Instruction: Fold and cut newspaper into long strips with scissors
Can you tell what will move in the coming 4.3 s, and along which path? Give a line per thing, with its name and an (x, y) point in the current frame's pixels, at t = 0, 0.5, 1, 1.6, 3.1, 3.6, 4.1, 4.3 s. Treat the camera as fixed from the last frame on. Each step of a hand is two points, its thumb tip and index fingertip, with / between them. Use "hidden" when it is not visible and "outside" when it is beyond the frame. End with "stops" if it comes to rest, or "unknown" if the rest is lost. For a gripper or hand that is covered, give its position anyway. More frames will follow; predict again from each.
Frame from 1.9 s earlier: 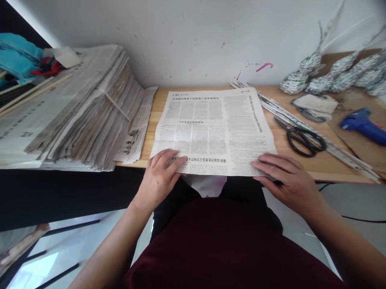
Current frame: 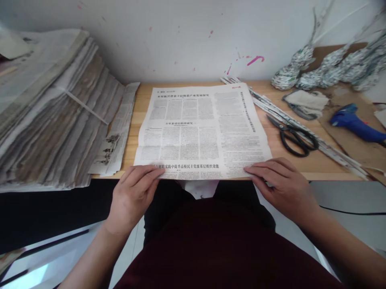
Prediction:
printed newspaper sheet: (202, 129) (207, 128) (204, 128) (205, 127) (209, 123) (210, 125) (208, 125) (206, 124)
left hand: (157, 177)/(165, 170) (156, 174)/(162, 169) (154, 176)/(162, 170) (154, 175)/(161, 170) (161, 161)/(157, 161) (151, 171)/(158, 167) stops

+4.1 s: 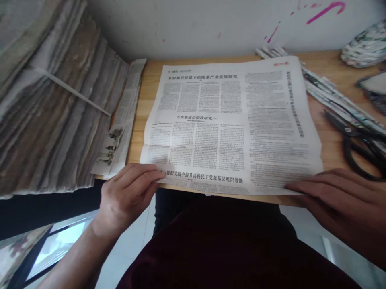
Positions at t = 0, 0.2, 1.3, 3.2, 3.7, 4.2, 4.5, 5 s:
left hand: (155, 180)/(164, 176) (156, 178)/(164, 175) (166, 168)/(152, 165) (157, 174)/(170, 164) (195, 204)/(190, 165) (183, 178)/(189, 161) (197, 177)/(200, 166) (195, 178)/(205, 177)

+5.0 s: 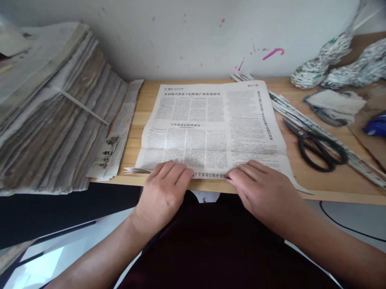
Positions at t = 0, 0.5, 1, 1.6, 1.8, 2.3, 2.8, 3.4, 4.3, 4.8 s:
left hand: (183, 176)/(191, 175) (181, 176)/(191, 173) (189, 168)/(187, 169) (176, 166)/(166, 152) (169, 163)/(160, 152) (168, 164)/(158, 153) (159, 161)/(146, 141) (179, 196)/(168, 163) (192, 203)/(192, 165) (206, 199)/(196, 164)
right hand: (237, 179)/(236, 187) (239, 178)/(234, 182) (231, 171)/(237, 175) (229, 169)/(253, 168) stops

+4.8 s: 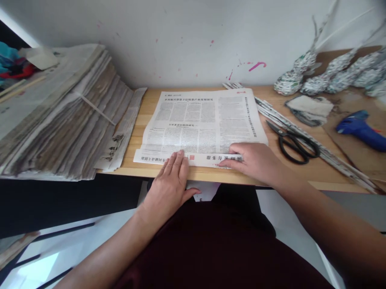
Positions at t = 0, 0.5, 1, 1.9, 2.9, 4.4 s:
left hand: (198, 189)/(189, 158) (198, 189)/(209, 158) (195, 183)/(211, 159) (200, 182)/(213, 160) (203, 183)/(217, 163) (184, 184)/(181, 160)
right hand: (219, 163)/(238, 161) (241, 160)/(257, 164) (260, 158)/(264, 150) (275, 165)/(269, 160) (199, 198)/(212, 161) (217, 186)/(216, 162)

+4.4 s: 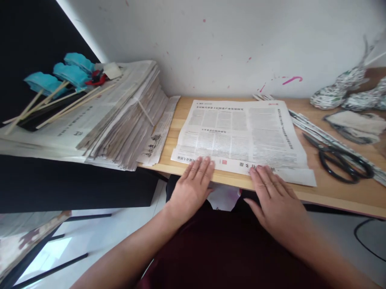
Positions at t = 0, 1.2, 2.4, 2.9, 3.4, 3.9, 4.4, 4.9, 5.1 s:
left hand: (213, 187)/(214, 163) (213, 187)/(220, 161) (226, 188)/(226, 154) (221, 187)/(232, 160) (219, 184)/(231, 160) (217, 184)/(231, 160) (217, 183)/(229, 159) (209, 178)/(223, 156) (206, 177)/(216, 158)
right hand: (248, 194)/(251, 169) (296, 179)/(299, 163) (226, 170)/(229, 168) (267, 180)/(281, 180) (302, 181)/(326, 190) (307, 179)/(326, 193) (309, 179)/(320, 192) stops

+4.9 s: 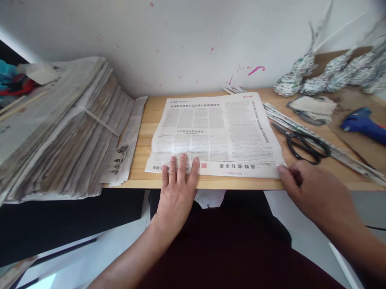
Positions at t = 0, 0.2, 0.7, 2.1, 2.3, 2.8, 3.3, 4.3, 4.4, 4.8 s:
left hand: (190, 183)/(199, 159) (186, 184)/(192, 162) (185, 190)/(196, 168) (188, 188)/(196, 166) (191, 187)/(200, 163) (192, 190)/(196, 163) (188, 190)/(182, 168) (181, 187)/(178, 161) (180, 188)/(181, 161) (183, 186)/(172, 159)
right hand: (282, 169)/(293, 179) (281, 168)/(292, 179) (281, 170)/(293, 180) (278, 171)/(297, 183) (285, 167)/(297, 186) (261, 173)/(275, 180) (190, 171)/(199, 174) (194, 174)/(209, 178) (196, 174)/(209, 177) (179, 173)/(188, 173)

